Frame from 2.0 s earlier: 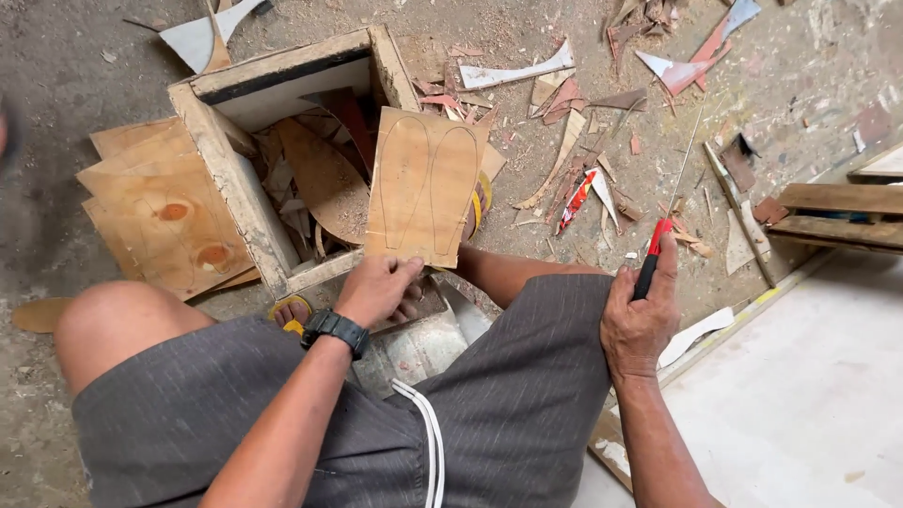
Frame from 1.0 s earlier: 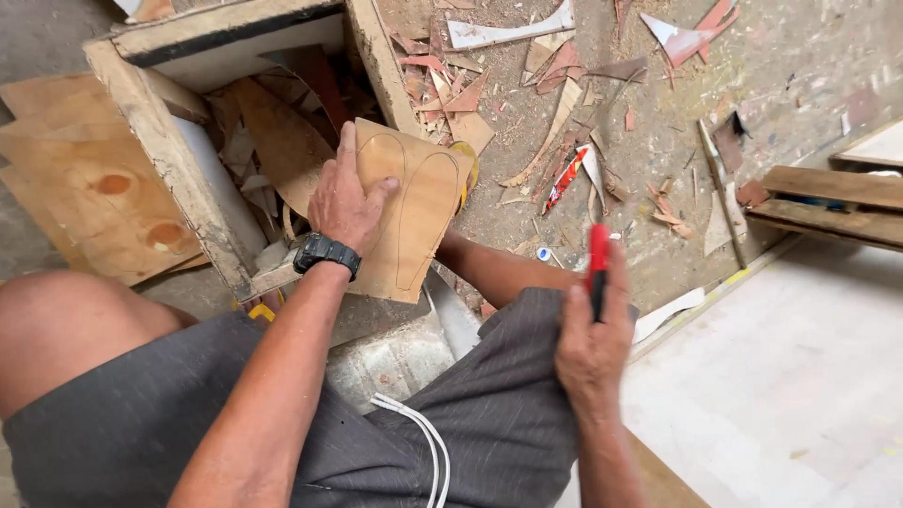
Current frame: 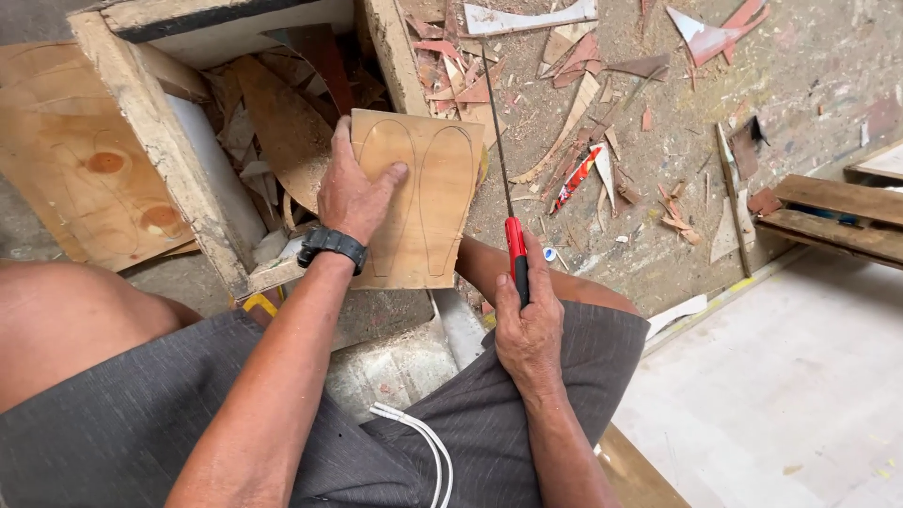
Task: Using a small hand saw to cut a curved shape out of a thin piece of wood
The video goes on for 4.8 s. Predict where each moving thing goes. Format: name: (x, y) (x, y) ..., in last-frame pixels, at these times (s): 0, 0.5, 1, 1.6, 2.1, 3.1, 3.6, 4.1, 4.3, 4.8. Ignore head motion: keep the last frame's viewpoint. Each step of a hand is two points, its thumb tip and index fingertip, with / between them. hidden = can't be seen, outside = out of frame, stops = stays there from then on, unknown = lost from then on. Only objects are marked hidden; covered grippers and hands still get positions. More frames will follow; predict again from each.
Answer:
thin plywood piece with drawn outlines: (413, 199) (410, 199) (407, 196) (412, 203) (384, 204) (365, 182) (365, 191) stops
small hand saw with red and black handle: (511, 214) (507, 211) (510, 204) (496, 188) (487, 206) (478, 206) (474, 201) (479, 219) (474, 217) (462, 169)
left hand: (399, 167)/(344, 116) (442, 133)/(420, 89) (457, 142)/(454, 114) (419, 131)/(437, 88) (436, 140)/(422, 102) (414, 135)/(402, 91) (433, 142)/(412, 103) (437, 139)/(420, 103) (438, 139)/(423, 104) (436, 136)/(426, 124)
right hand: (500, 277)/(524, 231) (504, 274)/(529, 231) (506, 264)/(529, 222) (491, 242)/(513, 202) (483, 259)/(505, 218) (485, 258)/(492, 216) (481, 258)/(496, 210) (488, 270)/(499, 226) (483, 271)/(486, 222) (470, 216)/(471, 167)

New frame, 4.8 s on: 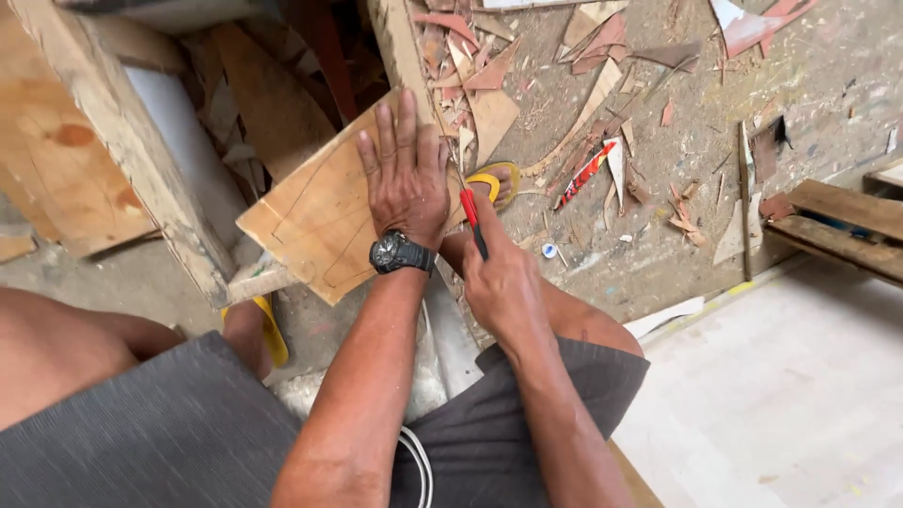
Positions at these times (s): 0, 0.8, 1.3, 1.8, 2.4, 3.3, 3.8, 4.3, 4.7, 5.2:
small hand saw with red and black handle: (466, 190) (467, 200) (460, 175) (467, 202) (471, 224) (455, 178) (455, 179) (459, 208) (465, 200) (484, 252)
left hand: (440, 143)/(431, 127) (445, 143)/(432, 134) (444, 145)/(431, 141) (443, 143)/(431, 138) (445, 139)/(433, 134) (442, 137)/(433, 134) (435, 137)/(434, 131) (476, 157)/(434, 128) (438, 135)/(436, 134) (416, 153)/(434, 127)
right hand: (470, 243)/(476, 188) (469, 260)/(477, 208) (464, 231)/(470, 177) (475, 252)/(478, 197) (473, 278)/(480, 224) (465, 236)/(471, 179) (463, 236)/(470, 176) (464, 262)/(473, 209) (469, 251)/(481, 202) (490, 314)/(503, 255)

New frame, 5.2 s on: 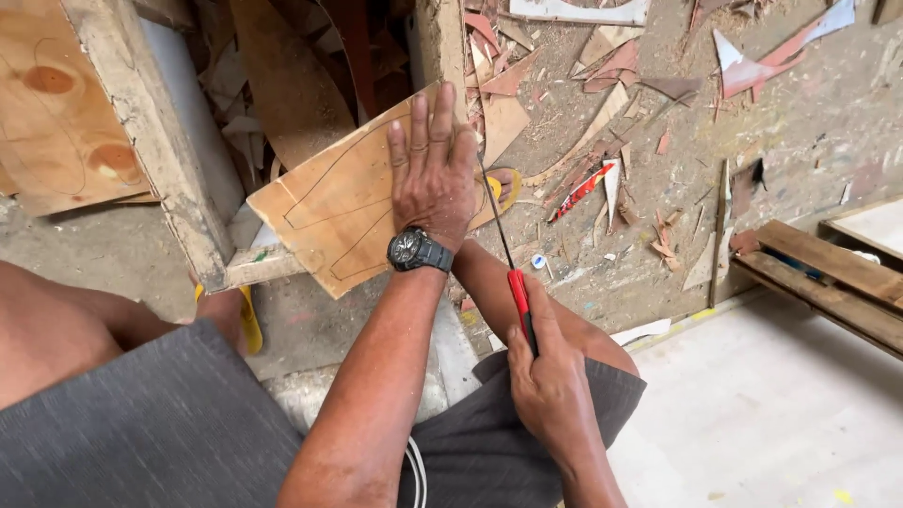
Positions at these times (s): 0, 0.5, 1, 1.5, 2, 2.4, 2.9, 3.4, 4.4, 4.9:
small hand saw with red and black handle: (514, 270) (490, 197) (501, 254) (487, 192) (493, 239) (496, 231) (492, 210) (492, 218) (507, 286) (489, 205)
left hand: (447, 159)/(470, 136) (503, 162)/(468, 135) (507, 177)/(468, 131) (483, 155)/(465, 135) (507, 170)/(474, 136) (504, 163)/(475, 129) (512, 170)/(472, 137) (512, 164)/(473, 126) (504, 166)/(475, 117) (518, 176)/(475, 127)
right hand: (514, 333)/(532, 274) (492, 255)/(502, 200) (503, 314)/(511, 251) (487, 242)/(501, 189) (488, 291)/(507, 236) (491, 281)/(506, 227) (489, 262)/(505, 211) (487, 271)/(497, 220) (503, 356)/(522, 295) (479, 264)/(491, 206)

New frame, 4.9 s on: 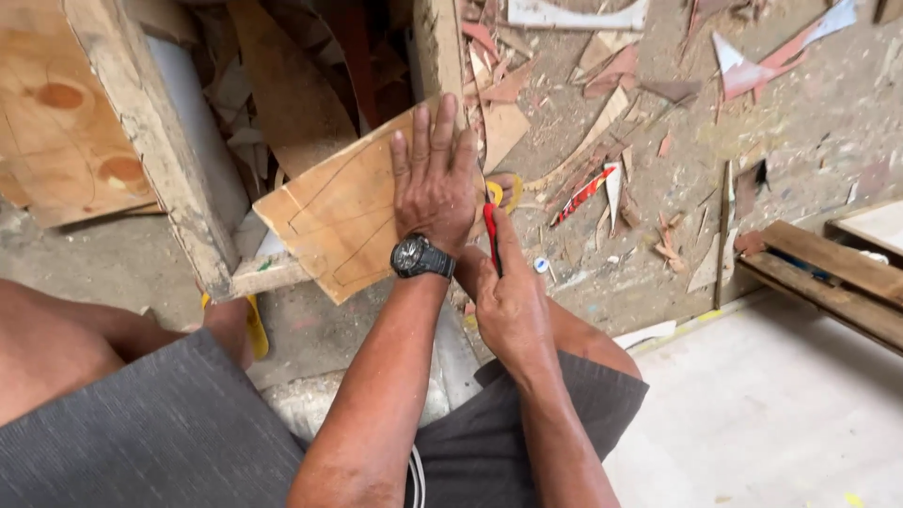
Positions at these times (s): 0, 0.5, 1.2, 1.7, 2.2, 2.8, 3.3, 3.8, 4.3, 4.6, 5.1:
small hand saw with red and black handle: (488, 205) (487, 191) (489, 208) (486, 207) (491, 227) (492, 204) (512, 287) (488, 209) (489, 211) (486, 209) (499, 272)
left hand: (517, 175)/(473, 128) (522, 171)/(472, 113) (459, 153)/(474, 119) (494, 165)/(473, 126) (496, 160)/(477, 121) (488, 197)/(492, 170) (470, 183)/(486, 156) (485, 187)/(482, 162) (482, 184)/(483, 160) stops
right hand: (480, 263)/(491, 205) (488, 247)/(495, 191) (489, 266)/(493, 206) (488, 256)/(496, 200) (488, 282)/(499, 224) (488, 256)/(502, 204) (513, 356)/(527, 294) (488, 263)/(497, 206) (489, 264)/(500, 211) (483, 262)/(494, 206) (496, 332)/(505, 274)

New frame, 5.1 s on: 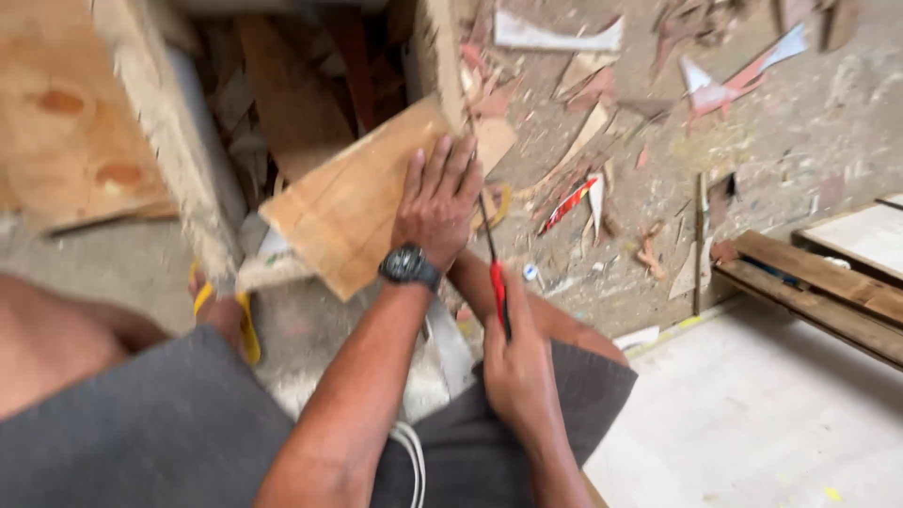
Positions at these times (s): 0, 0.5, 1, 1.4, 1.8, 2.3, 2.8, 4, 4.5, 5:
small hand saw with red and black handle: (495, 262) (487, 216) (479, 204) (487, 213) (500, 290) (490, 254) (487, 224) (492, 231) (496, 279) (492, 237)
right hand: (494, 319)/(501, 264) (482, 272)/(490, 214) (479, 259)/(488, 207) (488, 273)/(495, 220) (499, 353)/(510, 294) (480, 315)/(494, 252) (480, 271)/(491, 217) (491, 282)/(505, 233) (492, 338)/(505, 284) (489, 294)/(501, 243)

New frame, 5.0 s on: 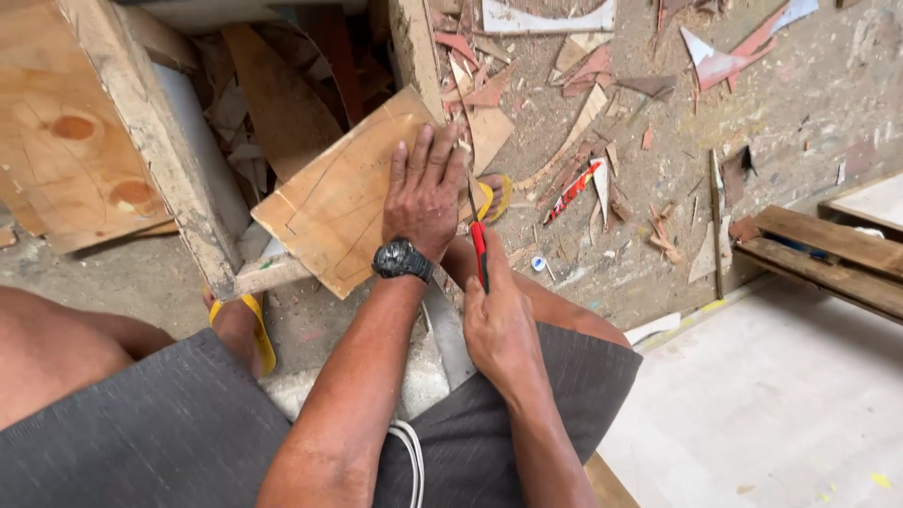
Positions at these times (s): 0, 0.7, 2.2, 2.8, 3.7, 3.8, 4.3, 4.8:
thin plywood piece with drawn outlines: (365, 192) (377, 196) (371, 195) (375, 199) (382, 201) (382, 198) (377, 200) (380, 206)
small hand saw with red and black handle: (476, 222) (507, 258) (496, 237) (483, 219) (486, 211) (496, 230) (493, 212) (500, 252)
left hand: (462, 173)/(464, 150) (448, 165)/(462, 147) (459, 177)/(460, 153) (442, 221)/(459, 150) (445, 219)/(450, 145) (440, 199)/(455, 143) (426, 179)/(449, 137) (418, 190)/(449, 142)
right hand: (475, 278)/(487, 227) (517, 329)/(526, 268) (503, 293)/(511, 239) (491, 281)/(493, 228) (490, 275)/(492, 218) (504, 293)/(504, 235) (508, 263)/(510, 211) (512, 324)/(507, 255)

